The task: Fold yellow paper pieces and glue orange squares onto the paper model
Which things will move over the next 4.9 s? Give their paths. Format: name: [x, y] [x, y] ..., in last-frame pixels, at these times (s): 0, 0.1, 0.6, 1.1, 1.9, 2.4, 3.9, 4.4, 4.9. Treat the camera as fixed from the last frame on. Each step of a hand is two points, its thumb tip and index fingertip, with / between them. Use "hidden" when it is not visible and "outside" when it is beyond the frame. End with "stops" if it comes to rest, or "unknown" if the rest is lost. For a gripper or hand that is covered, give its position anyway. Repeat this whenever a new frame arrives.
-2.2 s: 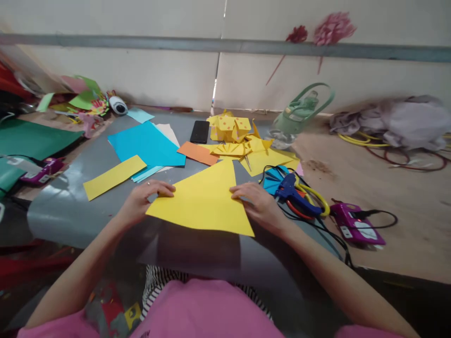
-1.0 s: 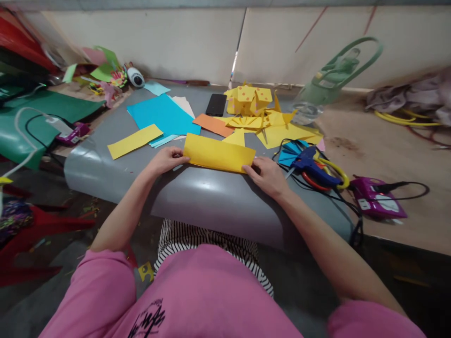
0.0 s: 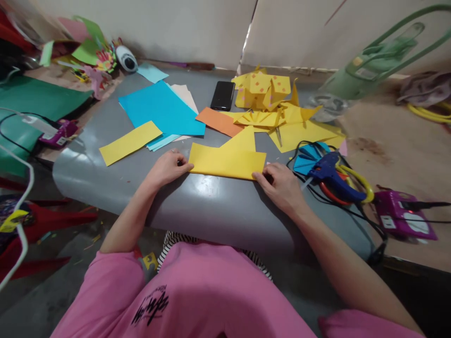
left hand: [192, 165]/[184, 171] [192, 164]/[184, 171] [190, 166]/[183, 171] [189, 166]/[183, 171] [189, 166]/[182, 171] [189, 166]/[182, 170] [207, 177]/[224, 173] [210, 179]/[224, 174] [210, 179]/[224, 174]
right hand: [255, 172]/[263, 180] [254, 172]/[263, 181] [254, 169]/[263, 178] [251, 170]/[258, 180] [247, 169]/[254, 175] [249, 167]/[256, 174] [249, 168]/[255, 171] [221, 198]/[227, 175] [223, 203]/[232, 175]

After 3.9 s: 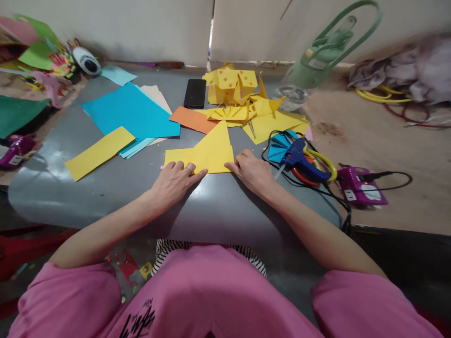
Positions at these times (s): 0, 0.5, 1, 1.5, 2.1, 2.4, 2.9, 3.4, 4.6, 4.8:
yellow triangular paper sheet: [211, 151] [211, 150] [211, 150] [212, 154] [211, 153] [210, 154] [203, 161] [190, 173] stops
left hand: [188, 177]/[205, 171] [191, 179]/[205, 171] [191, 179]/[204, 172] [180, 180]/[195, 173] [152, 187]/[170, 174] [140, 186]/[157, 173] [212, 183]/[210, 169] [217, 170]/[216, 167] [219, 165]/[211, 185] [238, 213]/[227, 217]
right hand: [227, 162]/[235, 164] [204, 196]/[207, 172] [206, 201]/[212, 171] [223, 193]/[231, 169] [223, 192]/[231, 168] [223, 192]/[232, 168] [224, 203]/[221, 195] [233, 160]/[225, 170] [233, 203]/[214, 175] [246, 189]/[229, 169]

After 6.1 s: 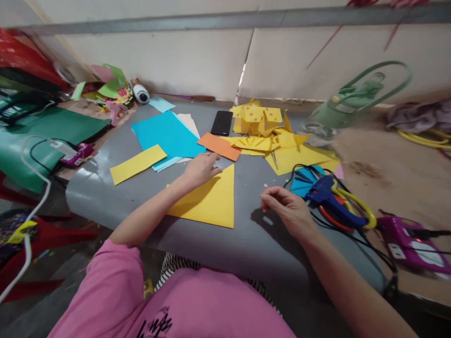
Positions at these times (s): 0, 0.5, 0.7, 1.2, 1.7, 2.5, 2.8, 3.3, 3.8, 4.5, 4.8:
yellow triangular paper sheet: [213, 199] [217, 203] [221, 208] [258, 180] [290, 173] [256, 173] [251, 170] [224, 190] [218, 182] stops
thin metal blade: [275, 160] [275, 160] [275, 160] hidden hidden hidden hidden hidden hidden [260, 158] [258, 157]
folded yellow paper model with orange squares: [252, 144] [252, 144] [252, 144] [252, 144] [252, 144] [252, 144] [252, 144] [252, 144] [253, 153] [264, 148] [263, 147]
left hand: [219, 170]/[218, 162] [218, 178]/[218, 174] [219, 180]/[217, 177] [233, 197]/[229, 199] unknown
right hand: [260, 194]/[262, 199] [260, 189]/[262, 200] [251, 195]/[253, 197] [265, 189]/[264, 182] [266, 197]/[255, 206] [295, 171]/[275, 190] [284, 161]/[265, 178] [265, 160]/[267, 162] [305, 170]/[299, 171] [258, 160]/[264, 164] [266, 163]/[272, 166]

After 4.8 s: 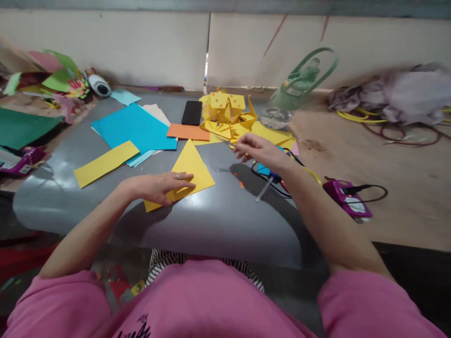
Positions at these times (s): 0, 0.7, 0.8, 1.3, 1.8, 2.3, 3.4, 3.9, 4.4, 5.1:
yellow triangular paper sheet: [191, 169] [196, 172] [197, 173] [198, 171] [186, 178] [186, 178] [186, 178] [186, 178] [194, 172] [191, 174]
thin metal blade: [225, 142] [211, 143] [213, 134] [265, 88] [218, 154] [214, 154] [219, 153] [216, 164] [215, 161] [215, 165]
left hand: [173, 202]/[195, 188] [195, 186]/[194, 177] [195, 187]/[196, 177] [196, 186]/[196, 176] [215, 149]/[214, 147] [217, 151]/[210, 158] [146, 192]/[141, 197] [114, 214]/[113, 212] [192, 187]/[183, 174] [186, 173]/[181, 176]
right hand: [233, 146]/[238, 149] [221, 144]/[225, 145] [219, 131]/[222, 133] [262, 96]/[261, 97] [220, 156]/[226, 159] [217, 164]/[218, 164] [221, 164]/[222, 166] [223, 164]/[219, 164] [223, 164]/[218, 163] [222, 168]/[216, 168]

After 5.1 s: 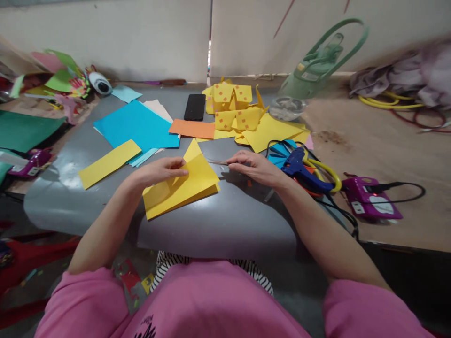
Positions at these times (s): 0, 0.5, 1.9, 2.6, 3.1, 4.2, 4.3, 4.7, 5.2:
yellow triangular paper sheet: [193, 176] [192, 175] [192, 182] [192, 175] [191, 175] [188, 169] [187, 169] [185, 169] [182, 171]
thin metal blade: [220, 162] [221, 167] [212, 182] [214, 177] [217, 181] [209, 185] [206, 185] [197, 189] [186, 194]
left hand: [189, 172]/[184, 175] [189, 172]/[185, 174] [191, 171]/[188, 173] [193, 165]/[188, 167] [193, 166]/[190, 166] [186, 185]/[197, 172] [183, 182]/[196, 171] stops
right hand: [228, 165]/[222, 166] [229, 167]/[223, 166] [224, 183]/[221, 184] [225, 175]/[223, 175] [228, 178]/[227, 181] [221, 183]/[219, 186] [220, 182]/[217, 185] [210, 188]/[209, 191] [200, 191]/[199, 195]

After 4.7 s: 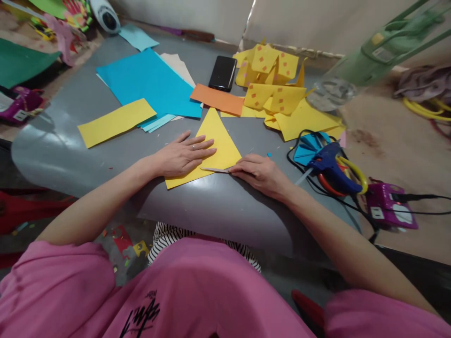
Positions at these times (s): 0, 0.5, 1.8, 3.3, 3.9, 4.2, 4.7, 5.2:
yellow triangular paper sheet: [218, 144] [214, 145] [212, 145] [202, 142] [206, 144] [215, 134] [220, 149] [220, 149]
yellow rectangular paper strip: hidden hidden hidden hidden hidden [200, 155] [276, 208] [264, 215]
thin metal blade: [216, 170] [204, 173] [183, 182] [179, 179] [196, 192] [267, 138] [305, 131] [275, 152]
left hand: [202, 158]/[216, 150] [203, 159]/[216, 150] [202, 159]/[217, 151] [186, 164]/[199, 157] [186, 162]/[195, 141] [188, 162]/[185, 149] [246, 136]/[247, 129] [256, 231]/[274, 211]
right hand: [232, 171]/[228, 174] [221, 173]/[218, 176] [195, 182]/[195, 183] [198, 182]/[184, 181] [209, 192]/[205, 193] [276, 144]/[271, 145] [299, 129]/[306, 102] [279, 136]/[274, 122]

